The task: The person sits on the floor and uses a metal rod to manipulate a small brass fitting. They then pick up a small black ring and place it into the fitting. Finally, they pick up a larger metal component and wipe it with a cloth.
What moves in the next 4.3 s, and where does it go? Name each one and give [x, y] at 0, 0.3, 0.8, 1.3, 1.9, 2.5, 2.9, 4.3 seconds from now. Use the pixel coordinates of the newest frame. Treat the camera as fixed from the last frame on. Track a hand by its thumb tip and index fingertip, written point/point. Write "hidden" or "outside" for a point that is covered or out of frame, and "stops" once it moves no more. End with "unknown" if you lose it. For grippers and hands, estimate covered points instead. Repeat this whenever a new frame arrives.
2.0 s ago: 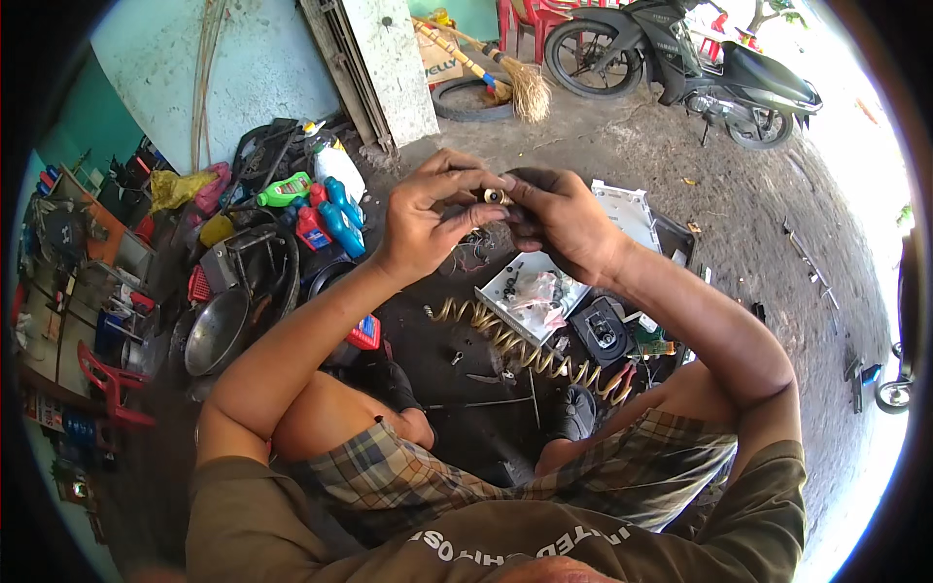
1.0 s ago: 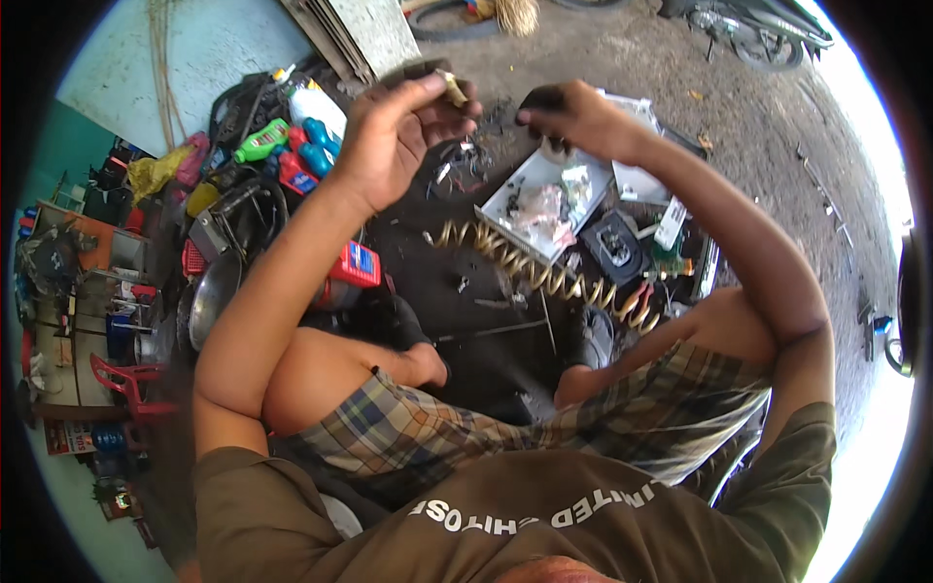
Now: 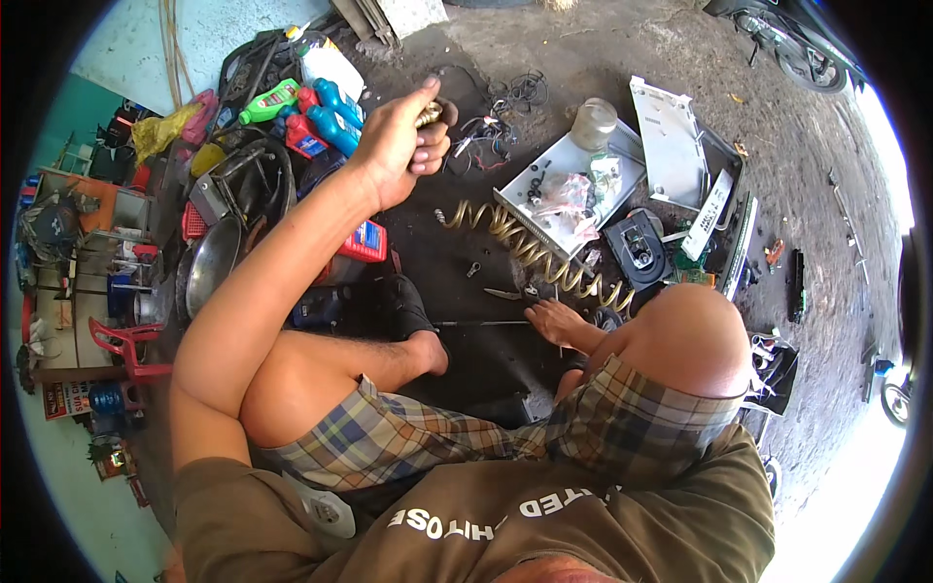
small brass fitting: [429, 114] [412, 106] [404, 68] [407, 46] [411, 49] [388, 60] [367, 47] [326, 19]
metal T-handle rod wrench: [493, 324] [497, 311] [558, 117] [541, 112] [548, 121] [530, 150] [518, 119] [513, 149]
left hand: [437, 82]/[454, 119] [421, 79]/[437, 105] [396, 33]/[424, 75] [396, 3]/[426, 49] [400, 11]/[425, 65] [362, 14]/[408, 65] [346, 9]/[385, 50] outside/[333, 18]
right hand: [534, 322]/[535, 317] [553, 329]/[550, 311] [675, 186]/[663, 162] [704, 214]/[690, 183] [697, 220]/[686, 191] [666, 224]/[643, 223] [662, 213]/[645, 207] [596, 205]/[600, 208]

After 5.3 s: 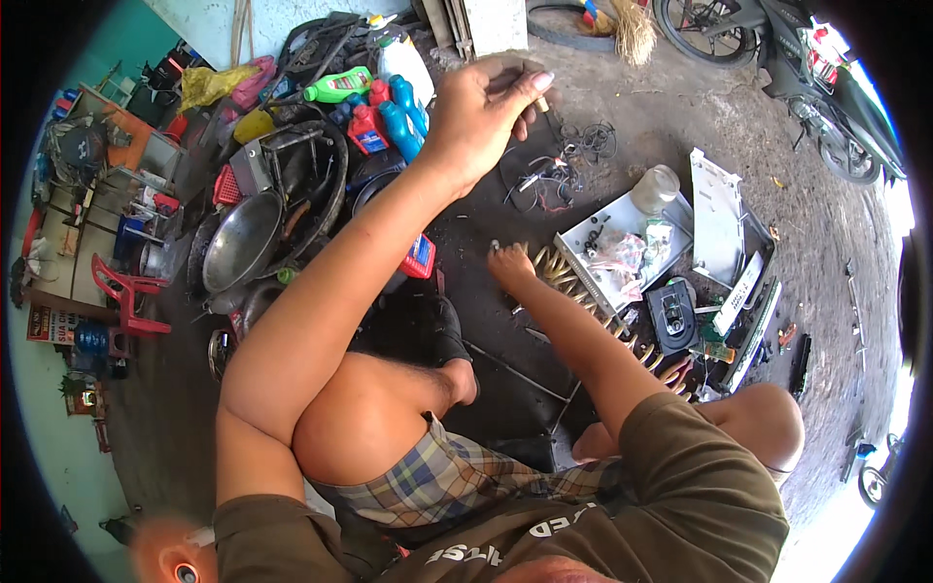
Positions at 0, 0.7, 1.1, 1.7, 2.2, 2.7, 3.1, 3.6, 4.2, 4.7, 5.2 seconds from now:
small brass fitting: [539, 99] [606, 125] [644, 190] [610, 259] [631, 241] [651, 224] [665, 211] [671, 205] [653, 210] [641, 215] [633, 222]
yellow coiled air hose with metal coupler: [586, 299] [662, 381] [717, 408] [706, 407] [690, 412] [690, 406] [732, 388] [713, 412] [694, 396] [688, 385] [681, 378]
left hand: [550, 79]/[552, 83] [605, 115]/[612, 102] [622, 207]/[643, 176] [677, 147]/[704, 231] [667, 255]/[665, 281] [661, 212]/[671, 272] [648, 186]/[659, 182] [658, 199]/[669, 191] [651, 209]/[655, 204] [637, 213]/[636, 207] [627, 221]/[629, 217]
right hand: [496, 265]/[498, 257] [623, 267]/[614, 219] [667, 242]/[667, 213] [614, 285]/[605, 253] [576, 324]/[574, 288] [568, 328]/[573, 283] [661, 245]/[641, 211] [673, 229]/[641, 216] [649, 234]/[630, 225] [635, 238]/[623, 223] [629, 246]/[615, 229]

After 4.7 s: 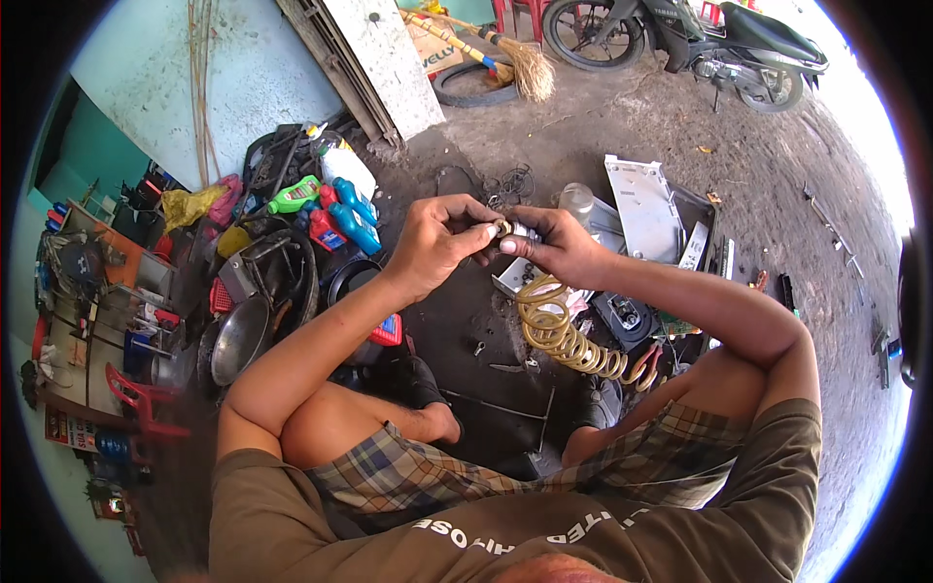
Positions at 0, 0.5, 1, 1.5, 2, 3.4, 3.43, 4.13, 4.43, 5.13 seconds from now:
small brass fitting: [503, 229] [504, 237] [501, 237] [505, 240] [505, 239] [497, 219] [495, 219] [475, 222] [456, 204] [423, 197]
yellow coiled air hose with metal coupler: [566, 343] [571, 343] [570, 344] [573, 348] [571, 349] [576, 354] [576, 352] [600, 335] [592, 350] [592, 350]
left hand: [492, 228]/[498, 225] [493, 237]/[500, 234] [491, 240]/[496, 234] [492, 243]/[501, 236] [495, 245]/[501, 235] [490, 220]/[497, 215] [490, 221]/[497, 215] [462, 213]/[475, 212] [447, 193]/[462, 199] [420, 181]/[434, 196]
right hand: [501, 248]/[499, 240] [503, 256]/[498, 248] [501, 258]/[496, 246] [505, 259]/[498, 252] [502, 259]/[498, 251] [508, 228]/[506, 224] [507, 228]/[507, 225] [600, 374]/[597, 355] [554, 373]/[555, 354] [505, 405]/[508, 396]

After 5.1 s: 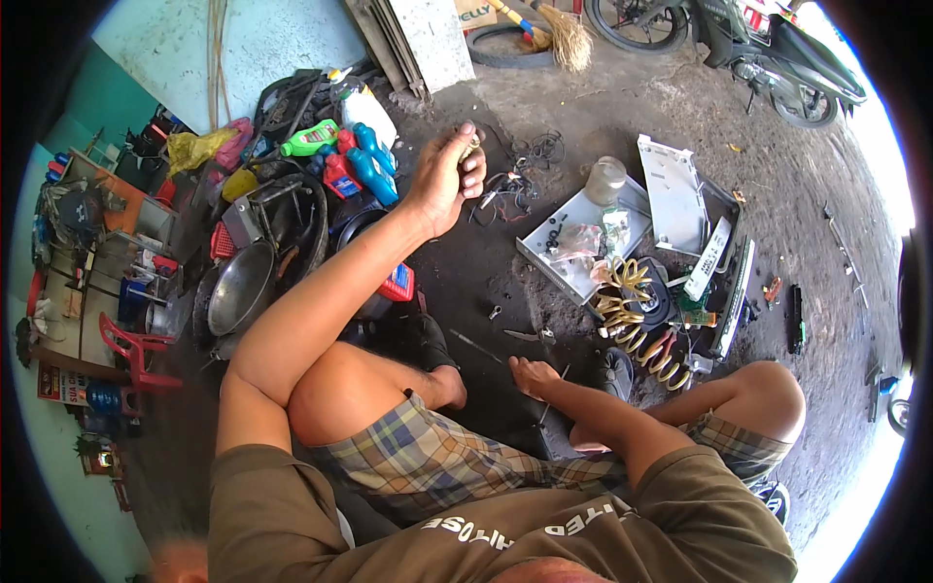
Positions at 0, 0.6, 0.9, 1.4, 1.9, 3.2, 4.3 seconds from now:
small brass fitting: [471, 143] [421, 125] [430, 132] [439, 121] [439, 123] [426, 130] [443, 135]
metal T-handle rod wrench: [503, 363] [558, 164] [546, 172] [552, 179] [556, 189] [567, 188] [590, 204]
left hand: [470, 125]/[483, 144] [405, 98]/[432, 124] [412, 101]/[437, 129] [415, 89]/[447, 118] [417, 91]/[448, 121] [403, 97]/[436, 126] [426, 101]/[446, 137]
right hand: [515, 373]/[518, 365] [580, 211]/[579, 207] [613, 229]/[603, 234] [609, 233]/[594, 257] [613, 234]/[591, 262] [609, 234]/[603, 258] [612, 241]/[606, 260]

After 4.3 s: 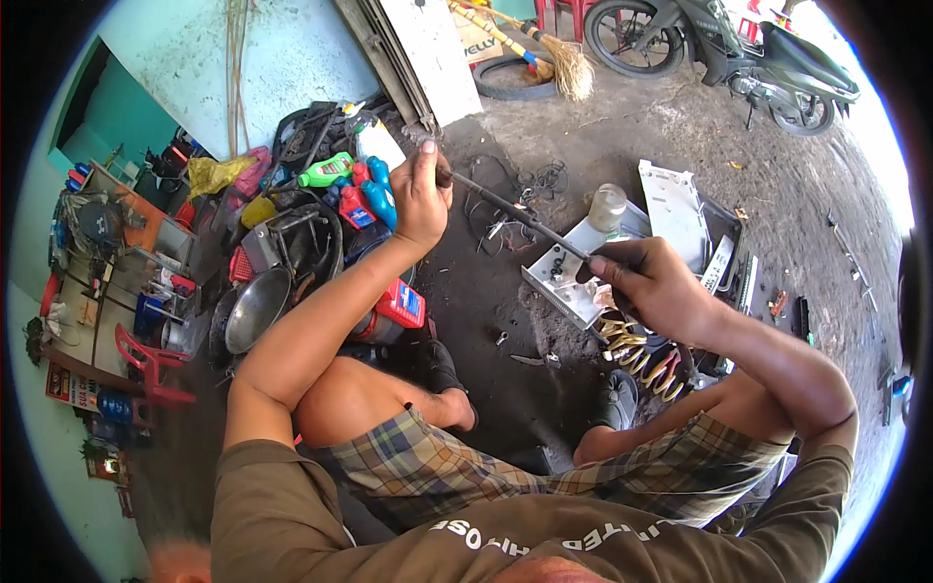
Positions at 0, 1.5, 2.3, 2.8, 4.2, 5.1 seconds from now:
small brass fitting: [442, 172] hidden [500, 203] [510, 194] [511, 187] [519, 189]
metal T-handle rod wrench: [536, 226] [526, 324] [495, 392] stops
left hand: [425, 142]/[445, 173] [487, 190]/[490, 200] [491, 207]/[494, 196] [506, 207]/[505, 187] [509, 196]/[506, 176] [501, 193]/[505, 182]
right hand: [593, 263]/[591, 282] [552, 361]/[555, 360] [512, 200]/[490, 206] [520, 187]/[502, 188] [524, 181]/[508, 178] [526, 185]/[510, 183]

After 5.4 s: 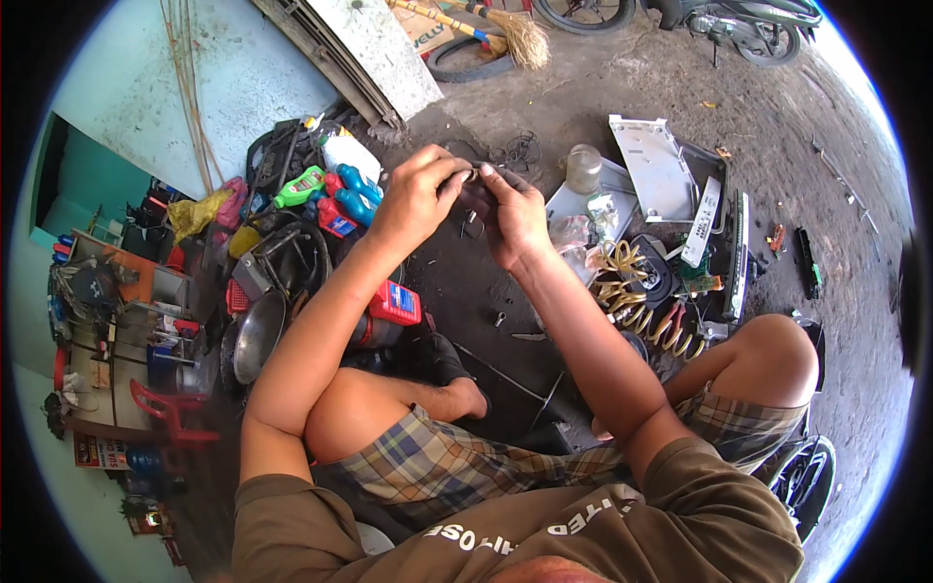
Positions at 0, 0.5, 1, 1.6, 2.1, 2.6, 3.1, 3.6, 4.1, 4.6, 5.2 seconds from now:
small brass fitting: [474, 175] [469, 186] hidden hidden [504, 312] stops
small brass ring nut: hidden [461, 175] [458, 193] [476, 221] [486, 217] [497, 213] [501, 244] [503, 238] [499, 246] stops
clear plastic parts bag: [570, 235] [570, 235] [570, 235] [570, 235] [570, 235] [570, 235] [570, 235] [568, 231] [581, 213] [591, 196] [587, 164]
left hand: [462, 176]/[466, 165] [456, 172]/[456, 171] [463, 191]/[464, 193] [475, 221]/[473, 222] [480, 203]/[479, 194] [494, 212]/[503, 201] [498, 246]/[498, 236] [502, 241]/[502, 235] [498, 249]/[499, 244] stops
right hand: [488, 166]/[474, 168] [484, 176]/[471, 180] [509, 286]/[519, 286] [495, 266]/[495, 272] [476, 185]/[460, 194] [594, 202]/[584, 202] [562, 268]/[553, 261] [580, 237]/[577, 230] [597, 210]/[598, 200] [607, 198]/[607, 187] [595, 150]/[590, 148]

